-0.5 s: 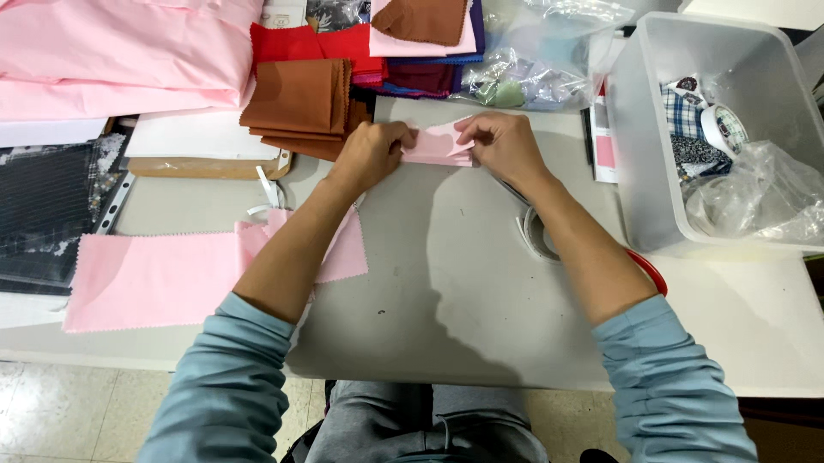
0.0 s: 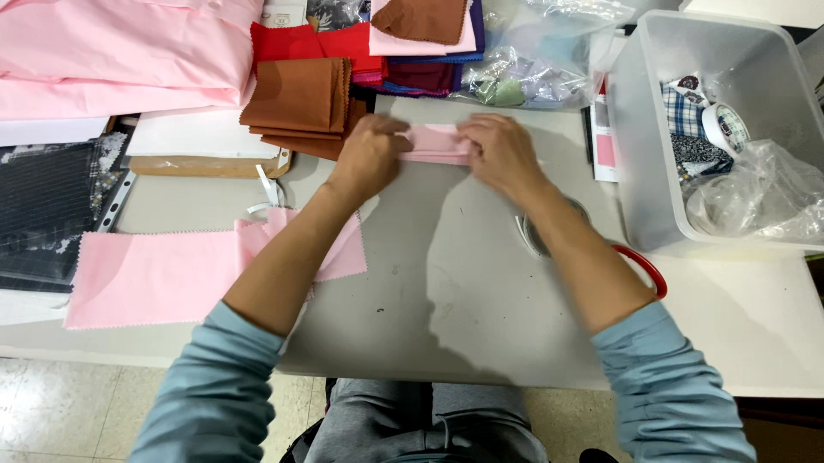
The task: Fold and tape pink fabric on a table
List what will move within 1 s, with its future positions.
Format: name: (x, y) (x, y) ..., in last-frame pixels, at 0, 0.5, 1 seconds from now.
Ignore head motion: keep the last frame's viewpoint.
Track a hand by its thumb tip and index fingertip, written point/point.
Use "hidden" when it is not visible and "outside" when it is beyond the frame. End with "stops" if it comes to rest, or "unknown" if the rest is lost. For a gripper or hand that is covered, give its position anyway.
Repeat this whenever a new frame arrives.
pink fabric swatch with zigzag edges: (315, 247) (315, 247) (301, 240)
left hand: (392, 151)/(407, 151) (393, 165)/(404, 163) (246, 257)/(245, 229)
right hand: (476, 143)/(458, 139) (472, 131)/(495, 116) (338, 251)/(357, 203)

